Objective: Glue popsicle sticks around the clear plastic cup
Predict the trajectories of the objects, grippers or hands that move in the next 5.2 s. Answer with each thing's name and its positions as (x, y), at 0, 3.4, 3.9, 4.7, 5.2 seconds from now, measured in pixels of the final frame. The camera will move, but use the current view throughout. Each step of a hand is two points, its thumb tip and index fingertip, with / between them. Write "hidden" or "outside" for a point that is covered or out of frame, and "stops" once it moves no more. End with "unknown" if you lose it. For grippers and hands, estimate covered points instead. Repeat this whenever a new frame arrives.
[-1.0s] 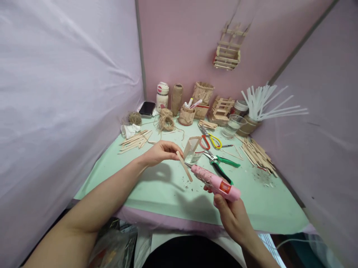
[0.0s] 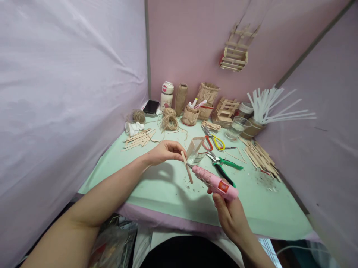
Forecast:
pink hot glue gun: (216, 183) (270, 189) (270, 199) stops
wooden popsicle stick: (187, 167) (187, 152) hidden hidden hidden
left hand: (186, 160)/(185, 156) (187, 153)/(187, 152) (190, 154)/(191, 153) (183, 152)/(198, 138) (186, 151)/(195, 150)
right hand: (214, 190)/(209, 193) (255, 179)/(261, 182) (212, 165)/(214, 161) (195, 149)/(197, 155) (195, 147)/(199, 153)

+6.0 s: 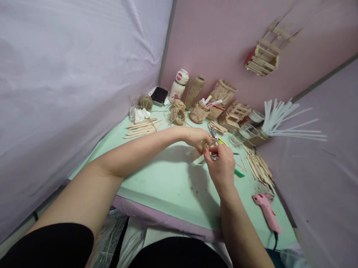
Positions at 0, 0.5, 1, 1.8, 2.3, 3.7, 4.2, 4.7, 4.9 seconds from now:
clear plastic cup with sticks: (199, 154) (201, 154) (204, 155) (205, 155) (205, 155) (207, 151) stops
left hand: (201, 153)/(205, 152) (204, 153)/(206, 153) (205, 154)/(207, 153) (205, 154)/(206, 152) (205, 154)/(206, 152) (202, 163)/(217, 140) (202, 163)/(211, 153) (203, 164)/(213, 155) (204, 164)/(214, 153)
right hand: (207, 148)/(210, 155) (205, 153)/(210, 149) (202, 159)/(211, 147) (200, 160)/(226, 144) (199, 159)/(226, 146) unknown

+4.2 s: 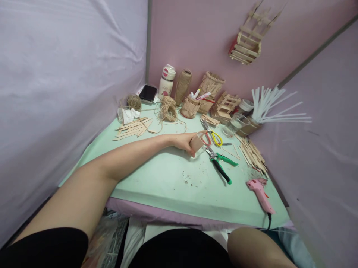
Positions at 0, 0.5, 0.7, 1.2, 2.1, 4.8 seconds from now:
left hand: (194, 157)/(203, 147) (195, 158)/(204, 148) (195, 157)/(205, 146) (194, 157)/(203, 149) (192, 156)/(195, 150) unknown

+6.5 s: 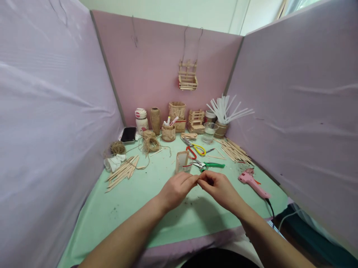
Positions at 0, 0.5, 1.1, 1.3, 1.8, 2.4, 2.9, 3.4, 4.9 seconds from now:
pink hot glue gun: (253, 183) (253, 183) (253, 183) (253, 183) (253, 183) (247, 172) (205, 178) (199, 190) (197, 188)
wooden popsicle stick: (208, 158) (192, 173) (191, 172) (191, 172) (190, 172) (176, 174) (169, 177) (171, 182) (172, 184)
left hand: (196, 185)/(202, 179) (192, 172)/(192, 170) (187, 167)/(186, 164) (188, 168)/(186, 165) (183, 163)/(181, 162) (171, 163)/(170, 162) (166, 167)/(165, 165) (167, 171)/(167, 168) (169, 175)/(170, 171)
right hand: (198, 180)/(199, 184) (193, 184)/(195, 181) (196, 180)/(196, 182) (195, 183)/(195, 182) (252, 178)/(258, 176) (246, 177)/(254, 179) (207, 184)/(199, 187) (199, 198)/(190, 193) (197, 196)/(196, 199)

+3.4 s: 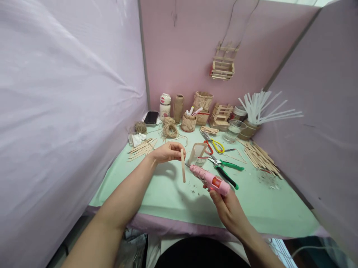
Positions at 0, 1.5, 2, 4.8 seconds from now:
pink hot glue gun: (211, 180) (207, 179) (206, 179) (268, 192)
wooden popsicle stick: (183, 166) (184, 169) (184, 166) (193, 156)
left hand: (182, 155)/(182, 153) (184, 159)/(185, 157) (184, 158)/(184, 155) (192, 158)/(191, 156)
right hand: (210, 187)/(201, 182) (207, 186)/(205, 188) (206, 187)/(198, 179) (255, 185)/(271, 194)

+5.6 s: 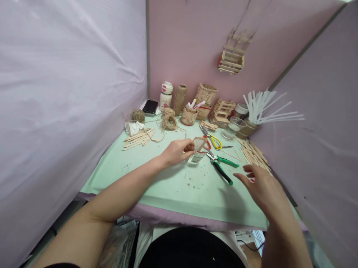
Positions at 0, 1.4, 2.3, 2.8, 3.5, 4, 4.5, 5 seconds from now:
left hand: (194, 153)/(195, 150) (193, 164)/(195, 148) (192, 164)/(194, 152) (195, 164)/(193, 152) (195, 164)/(194, 152) (195, 165)/(193, 152) (192, 164)/(193, 152) (191, 162)/(195, 152)
right hand: (235, 171)/(242, 170) (197, 149)/(200, 155) (197, 148)/(200, 155) (198, 156)/(200, 155) (197, 156)/(200, 156) (200, 151)/(201, 155) (196, 156)/(199, 153) (201, 155)/(205, 147)

